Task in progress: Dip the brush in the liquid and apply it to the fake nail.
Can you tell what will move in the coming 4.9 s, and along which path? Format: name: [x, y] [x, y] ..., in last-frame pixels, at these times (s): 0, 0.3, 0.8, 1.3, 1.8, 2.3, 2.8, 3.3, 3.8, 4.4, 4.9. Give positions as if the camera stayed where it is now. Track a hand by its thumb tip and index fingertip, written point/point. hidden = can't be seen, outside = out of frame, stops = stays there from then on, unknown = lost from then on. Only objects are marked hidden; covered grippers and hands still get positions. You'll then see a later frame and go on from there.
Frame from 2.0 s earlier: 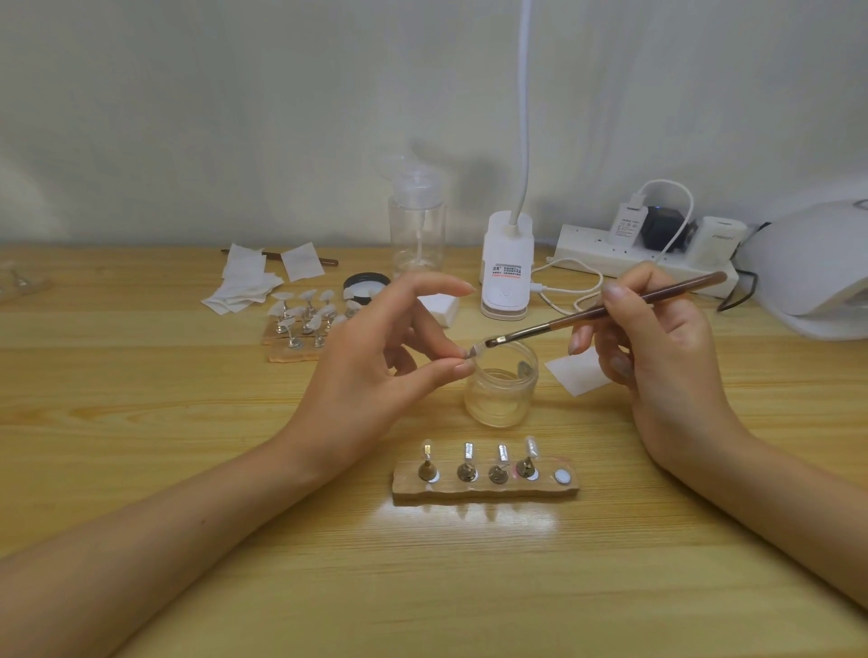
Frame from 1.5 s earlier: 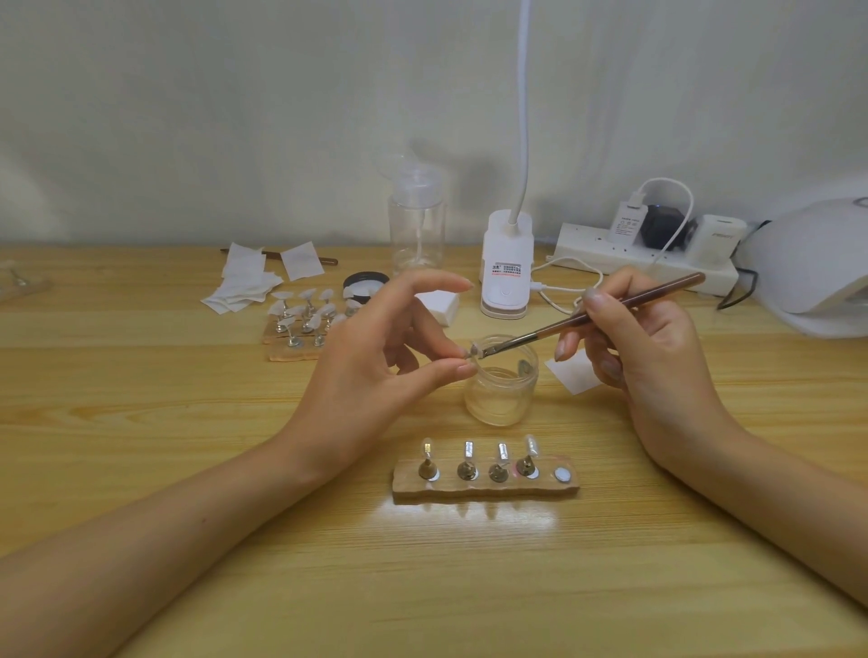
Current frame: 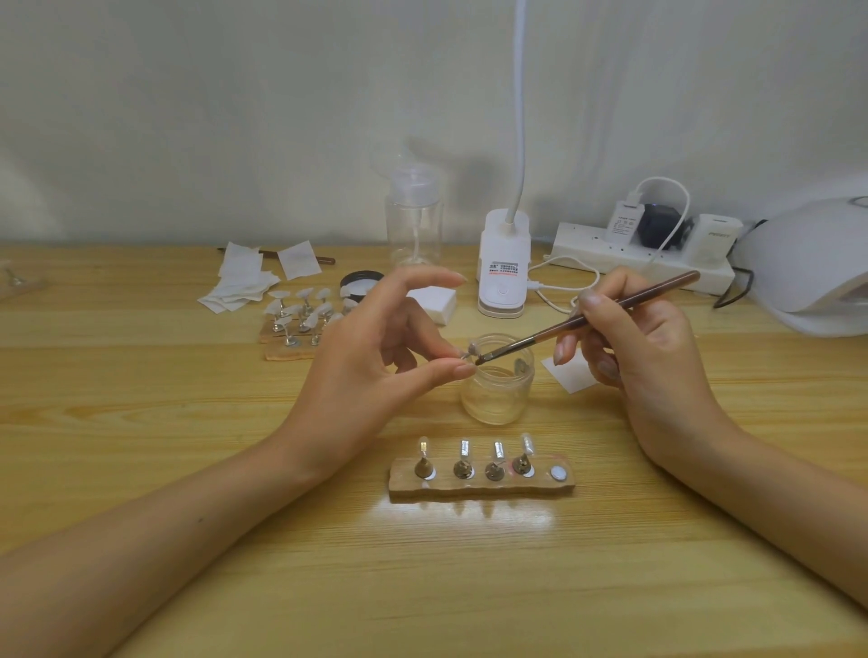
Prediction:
brown-handled nail brush: [587, 317] [618, 306] [637, 305] [659, 303] [580, 310] [574, 315] [584, 312] [578, 314] [587, 313] stops
right hand: [582, 289]/[590, 316] [619, 275]/[625, 303] [633, 296]/[632, 286] [660, 293]/[665, 282] [594, 273]/[603, 306] [585, 280]/[598, 308] [595, 279]/[605, 307] [588, 276]/[598, 309] [594, 275]/[609, 308] [594, 283]/[602, 309] [593, 282]/[611, 311]

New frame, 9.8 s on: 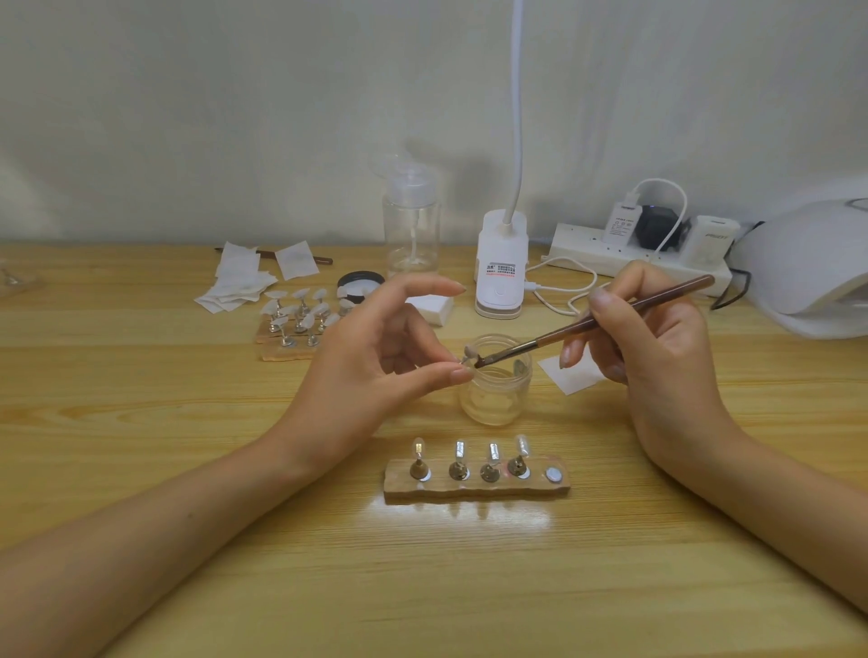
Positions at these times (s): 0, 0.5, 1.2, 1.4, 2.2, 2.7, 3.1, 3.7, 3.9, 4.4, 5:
left hand: [474, 365]/[463, 287] [475, 370]/[466, 289] [472, 366]/[471, 292] [470, 364]/[469, 289] [477, 361]/[459, 256] [479, 363]/[464, 256] [479, 363]/[466, 257] [479, 361]/[470, 262] stops

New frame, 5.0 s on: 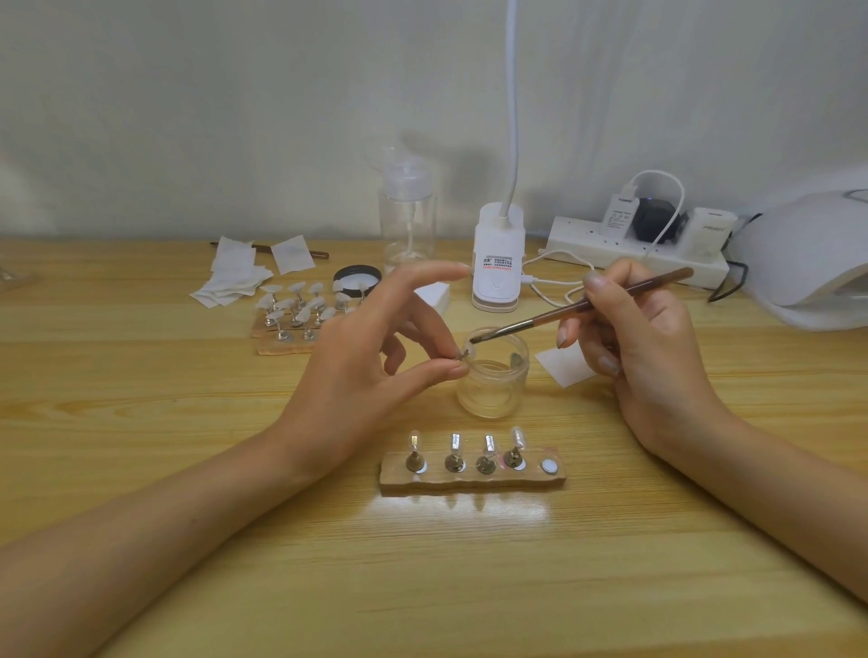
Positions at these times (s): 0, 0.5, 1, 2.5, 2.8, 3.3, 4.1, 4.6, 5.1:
brown-handled nail brush: [580, 305] [590, 302] [592, 305] [596, 301] [596, 302] [607, 299] [641, 302] [649, 308] [664, 311]
fake nail on metal stand: [465, 353] [465, 351] [466, 351] [576, 465] [562, 456] [552, 453] stops
left hand: [475, 356]/[467, 260] [477, 359]/[467, 262] [477, 358]/[466, 258] [565, 462]/[628, 379] [559, 451]/[617, 353] [599, 461]/[603, 310] [488, 403]/[483, 270] [486, 402]/[475, 269] [488, 404]/[474, 265]
right hand: [588, 272]/[602, 300] [596, 266]/[610, 299] [595, 267]/[611, 302] [604, 267]/[617, 298] [602, 267]/[616, 298] [613, 264]/[629, 298] [645, 275]/[659, 297] [645, 289]/[655, 284] [666, 297]/[675, 289]

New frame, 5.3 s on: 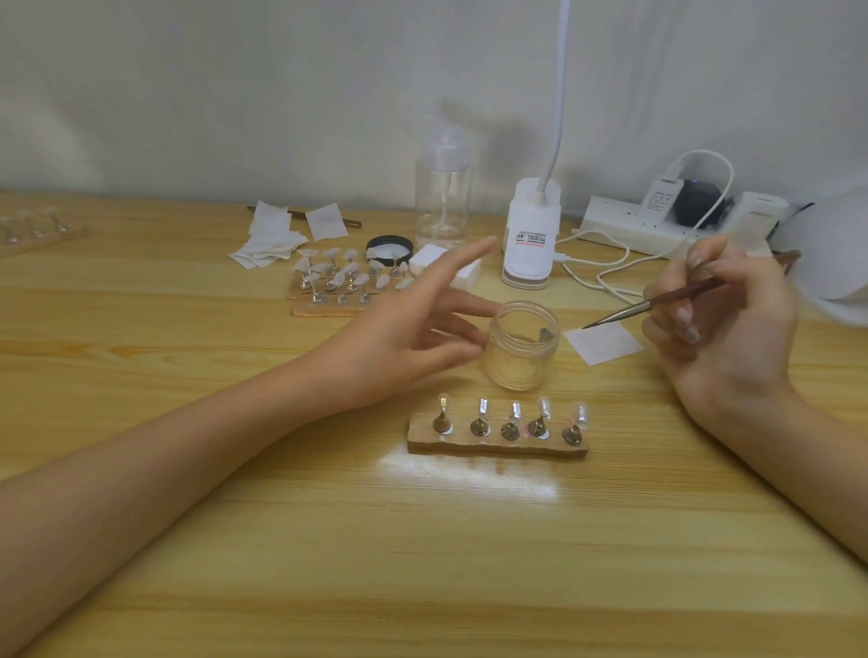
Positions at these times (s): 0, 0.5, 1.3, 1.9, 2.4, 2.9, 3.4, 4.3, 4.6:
brown-handled nail brush: [692, 290] [676, 287] [670, 282] [670, 281] [753, 193] [723, 409] [721, 284] [640, 267] [627, 273]
fake nail on metal stand: [575, 427] [575, 427] [599, 428] [596, 429] [591, 439] stops
fake nail on metal stand: [442, 418] [442, 418] [464, 405] [464, 410] [459, 412] [459, 412] [463, 415] [483, 292] [486, 305]
wooden nail stand holder: [496, 436] [496, 436] [526, 423] [521, 430] [517, 437] stops
left hand: [487, 353]/[495, 242] [500, 485]/[515, 366] [517, 437]/[541, 294] [493, 460]/[543, 303] [484, 452]/[545, 315] [489, 448]/[533, 261] [459, 413]/[515, 298] [488, 312]/[486, 294] [487, 315]/[487, 307]
right hand: [696, 271]/[703, 269] [686, 265]/[690, 269] [682, 258]/[682, 269] [684, 258]/[686, 267] [733, 186]/[706, 177] [745, 448]/[691, 411] [684, 286]/[689, 277] [649, 240]/[664, 267] [638, 241]/[652, 273]

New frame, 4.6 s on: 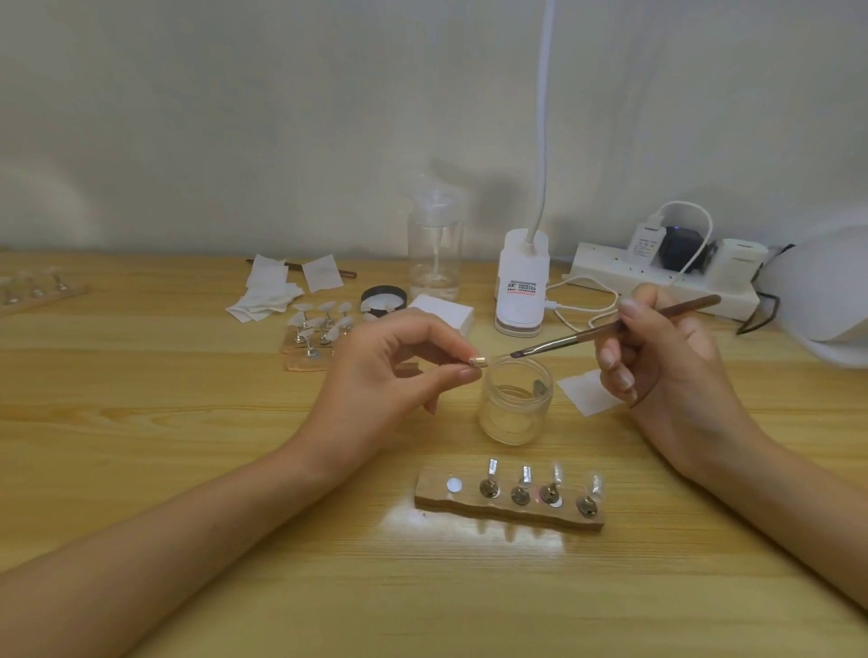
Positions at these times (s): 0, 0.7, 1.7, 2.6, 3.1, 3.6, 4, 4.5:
brown-handled nail brush: [614, 327] [598, 334] [591, 336] [591, 339] [596, 334] stops
fake nail on metal stand: [477, 362] [480, 372] [487, 374] stops
left hand: [479, 372]/[478, 363] [473, 378]/[469, 374] [484, 384]/[477, 379] [484, 386]/[475, 386] stops
right hand: [624, 296]/[639, 327] [604, 308]/[620, 330] [598, 307]/[618, 332] [592, 307]/[616, 333] [597, 303]/[619, 332] [602, 309]/[619, 331] stops

